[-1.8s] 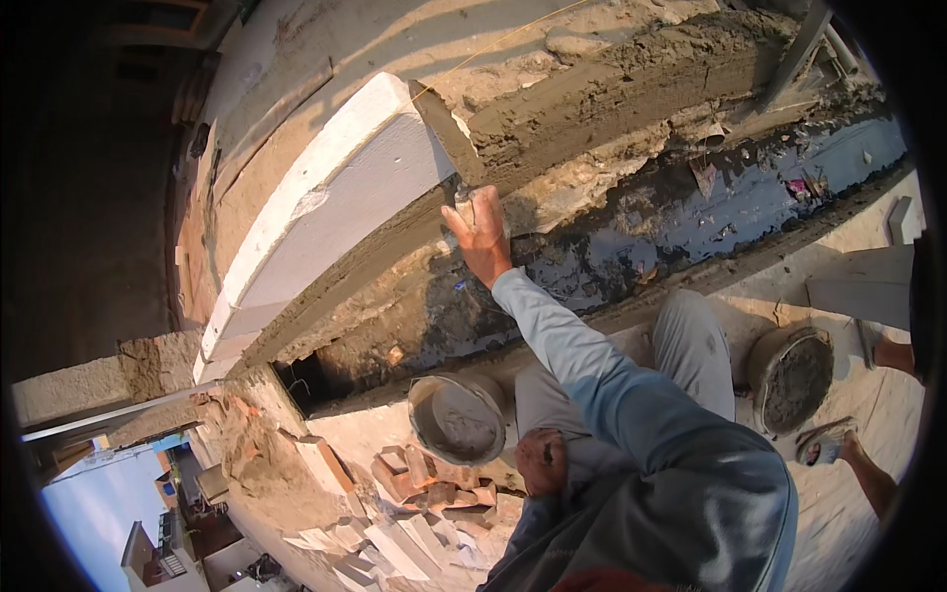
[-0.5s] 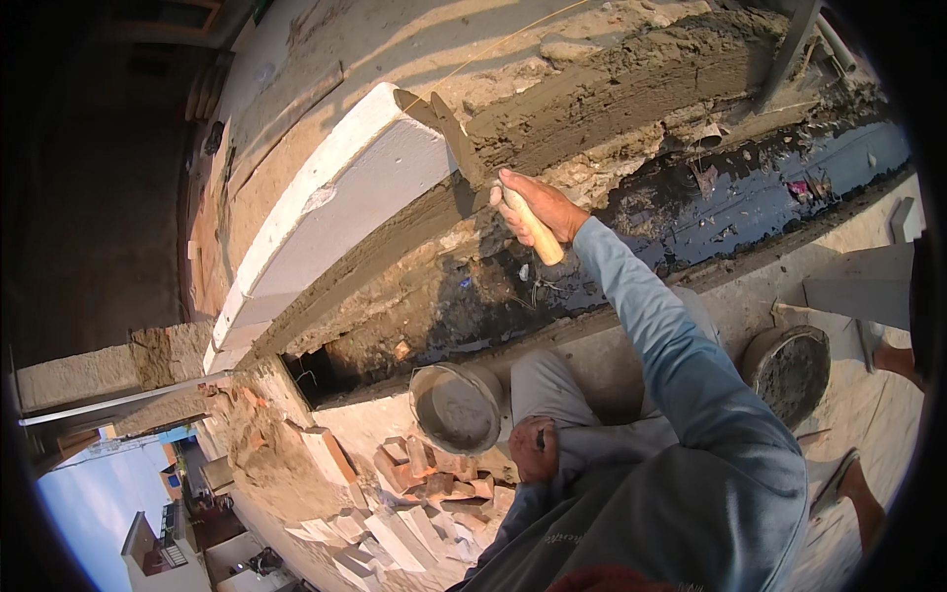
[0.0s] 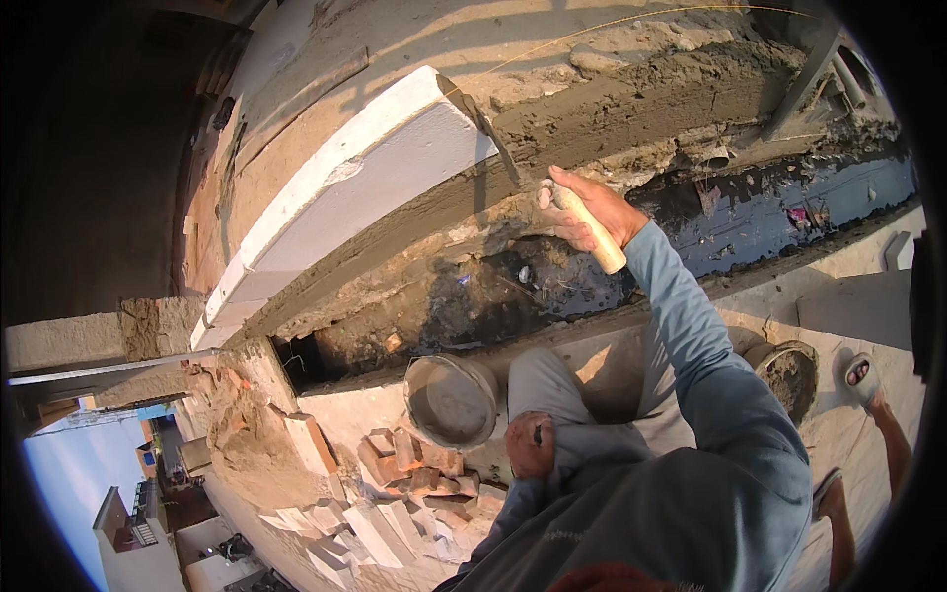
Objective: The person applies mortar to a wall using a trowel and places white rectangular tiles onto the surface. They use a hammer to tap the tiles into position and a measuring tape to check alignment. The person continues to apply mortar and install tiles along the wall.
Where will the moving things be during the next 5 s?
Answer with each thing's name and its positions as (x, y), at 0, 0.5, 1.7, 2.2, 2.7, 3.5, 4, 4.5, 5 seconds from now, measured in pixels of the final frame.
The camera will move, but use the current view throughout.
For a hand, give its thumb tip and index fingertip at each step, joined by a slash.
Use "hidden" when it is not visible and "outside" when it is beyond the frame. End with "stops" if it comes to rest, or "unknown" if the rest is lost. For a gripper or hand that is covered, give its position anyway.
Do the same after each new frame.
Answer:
wooden-handled trowel: (545, 192) (537, 227) (823, 427) (797, 442) (795, 538) (874, 323) (846, 276) (528, 327) (461, 401)
large white rectangular block: (858, 308) (858, 308) (858, 308) (858, 308) (896, 283) (720, 295) (694, 336) (685, 321) (685, 321)
left hand: (549, 423)/(547, 421) (553, 436)/(548, 432) (764, 332)/(767, 304) unknown
right hand: (555, 167)/(549, 204) (551, 210)/(548, 237) (798, 441)/(799, 443) (791, 444)/(786, 440) (789, 533)/(787, 535) (861, 330)/(862, 322) (837, 287)/(836, 281) (585, 330)/(563, 306) (469, 399)/(463, 389)

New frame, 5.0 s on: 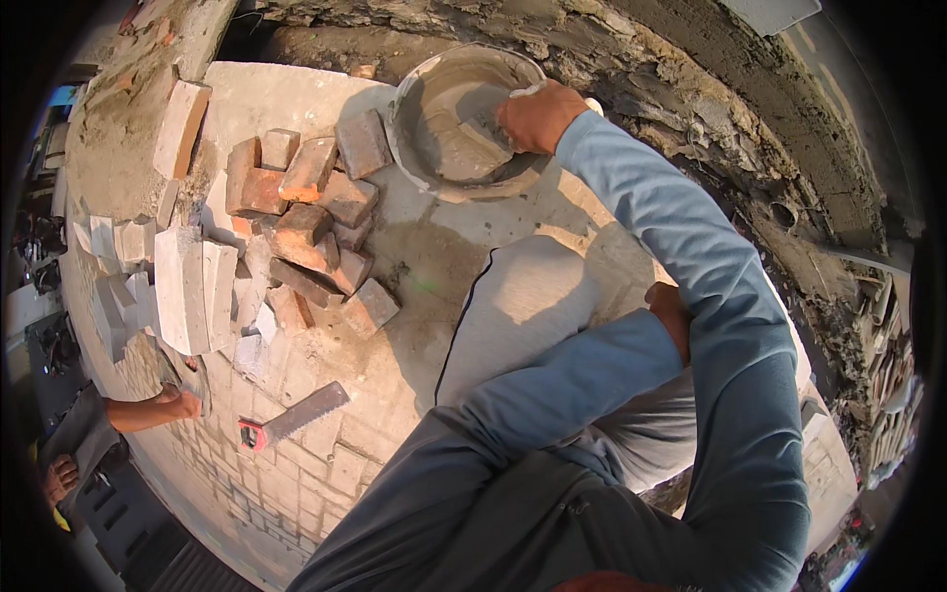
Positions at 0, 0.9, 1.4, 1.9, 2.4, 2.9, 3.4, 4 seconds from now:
wooden-handled trowel: (496, 130) (617, 130) (761, 261) (791, 343) (791, 349) (738, 275) (775, 345) (807, 388)
large white rectangular block: (796, 355) (796, 355) (796, 355) (774, 325) (767, 323) (768, 350) (777, 345) (786, 351)
left hand: (715, 320)/(723, 299) (662, 329)/(650, 326) (619, 254)/(605, 238) (656, 242)/(661, 180) (662, 243)/(666, 182) (663, 239)/(674, 184) (653, 233)/(670, 184) (652, 232)/(668, 185)
right hand: (515, 135)/(512, 121) (663, 164)/(662, 168) (770, 304)/(785, 300) (782, 374)/(791, 376) (788, 386)/(793, 385) (755, 300)/(756, 288) (786, 368)/(787, 375) (795, 421)/(790, 423)

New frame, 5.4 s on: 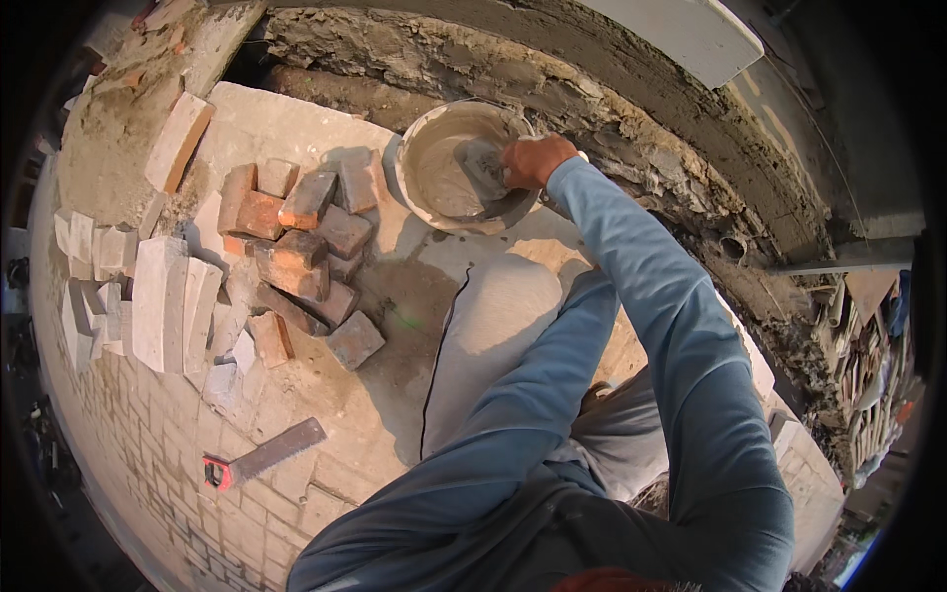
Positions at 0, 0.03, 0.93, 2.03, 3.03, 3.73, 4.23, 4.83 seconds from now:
wooden-handled trowel: (496, 166) (492, 166) (678, 186) (771, 399) (743, 379) (757, 424) (735, 369) (713, 383)
large white rectangular block: (747, 348) (753, 354) (704, 317) (734, 346) (730, 334) (727, 337) (724, 332) (725, 329)
left hand: (636, 258)/(634, 243) (635, 258)/(633, 244) (627, 272)/(635, 228) (621, 265)/(636, 231) (618, 266)/(632, 229) (612, 263)/(627, 225) (617, 262)/(628, 221) (623, 268)/(632, 225)
right hand: (512, 175)/(514, 160) (509, 176)/(513, 160) (718, 220)/(708, 236) (769, 424)/(772, 426) (747, 409)/(756, 399) (764, 438)/(752, 449) (744, 395)/(732, 405) (726, 413)/(715, 422)

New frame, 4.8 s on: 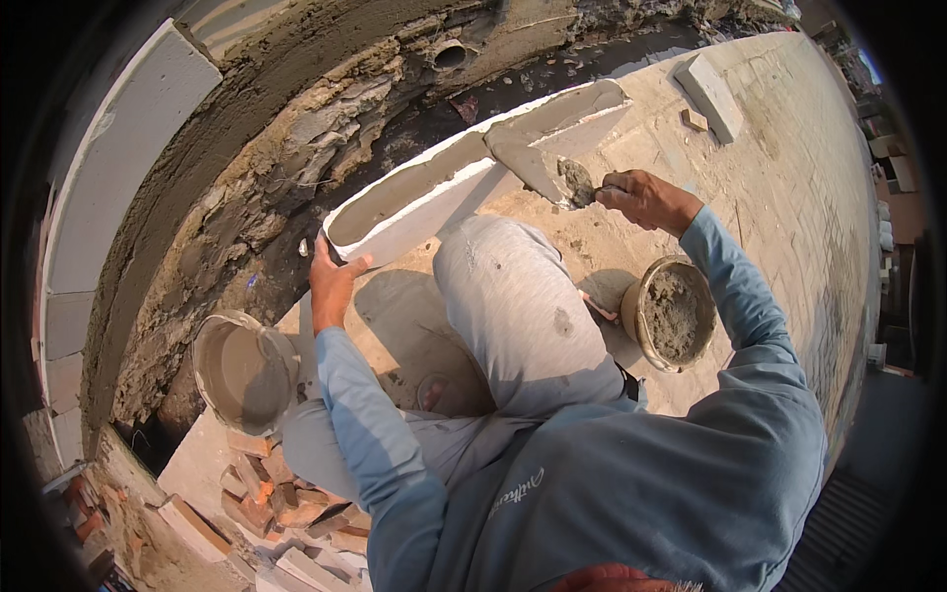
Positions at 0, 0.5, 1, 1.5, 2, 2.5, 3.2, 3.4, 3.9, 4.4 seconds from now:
wooden-handled trowel: (565, 181) (487, 173) (590, 186) (590, 129) (378, 130) (233, 382) (263, 365) stops
large white rectangular block: (473, 170) (477, 167) (471, 175) (477, 160) (479, 163) (536, 122) (469, 174) (467, 178) (547, 87) (645, 5)
left hand: (368, 259)/(334, 224) (371, 256)/(338, 221) (368, 259)/(336, 226) (367, 256)/(334, 222) (403, 230)/(360, 198) (393, 228)/(350, 204) (389, 240)/(350, 208) (384, 250)/(342, 213) (507, 185)/(418, 115) (677, 50)/outside
right hand: (603, 193)/(612, 206) (522, 206)/(526, 195) (592, 235)/(599, 222) (631, 129)/(640, 139) (465, 134)/(436, 115) (229, 386)/(224, 373) (490, 112)/(486, 92) (528, 99)/(523, 84) (672, 35)/(659, 36) (650, 296)/(624, 318)

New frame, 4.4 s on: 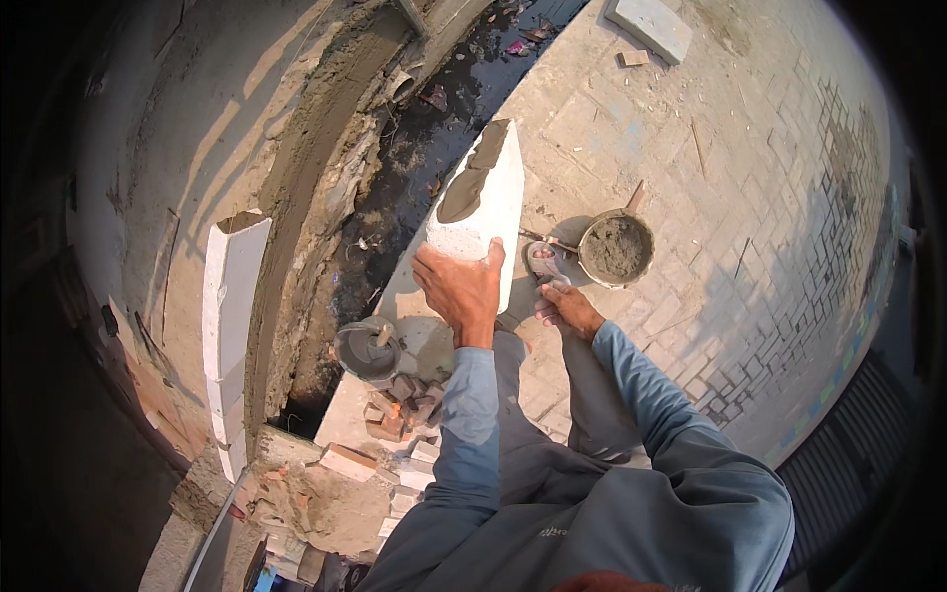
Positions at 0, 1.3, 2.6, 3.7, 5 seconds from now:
large white rectangular block: (481, 200) (424, 270) (218, 117) (301, 126) (324, 115)
left hand: (493, 244)/(436, 251) (330, 366)/(338, 360) (555, 254)/(509, 276) (528, 238)/(489, 267) (336, 269)/(328, 267)
right hand: (545, 288)/(538, 295) (446, 194)/(450, 210) (166, 116)/(142, 116) (279, 103)/(247, 110) (274, 122)/(259, 123)

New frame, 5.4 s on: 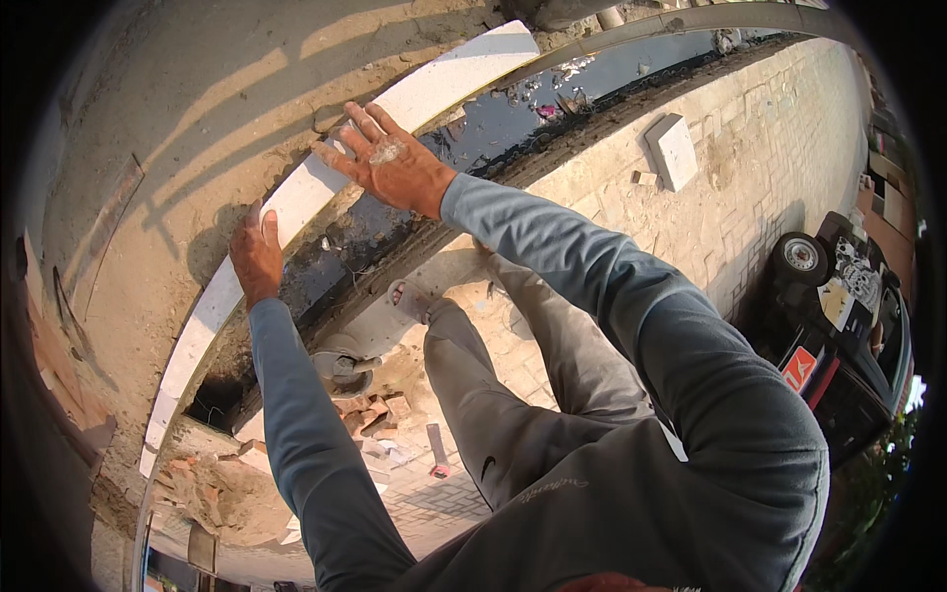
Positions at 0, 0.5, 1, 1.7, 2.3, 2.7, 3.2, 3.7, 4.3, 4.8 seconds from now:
large white rectangular block: (402, 111) (377, 94) stops
claw hammer: hidden (515, 296) hidden hidden (521, 259) (533, 278) (547, 218) (437, 204) (331, 223) (319, 195)
left hand: (269, 213)/(252, 202) (250, 225)/(244, 214) (217, 242)/(212, 232) (257, 211)/(252, 203) (236, 199)/(233, 195) (258, 183)/(257, 178) (261, 196)/(249, 175) (247, 215)/(234, 193) stops
right hand: (360, 169)/(331, 148) (526, 300)/(527, 294) (523, 306)/(525, 305) (523, 269)/(525, 268) (521, 255)/(520, 250) (542, 269)/(536, 264) (536, 226)/(540, 221) (459, 233)/(459, 227) (357, 241)/(369, 219) (344, 221)/(351, 199)

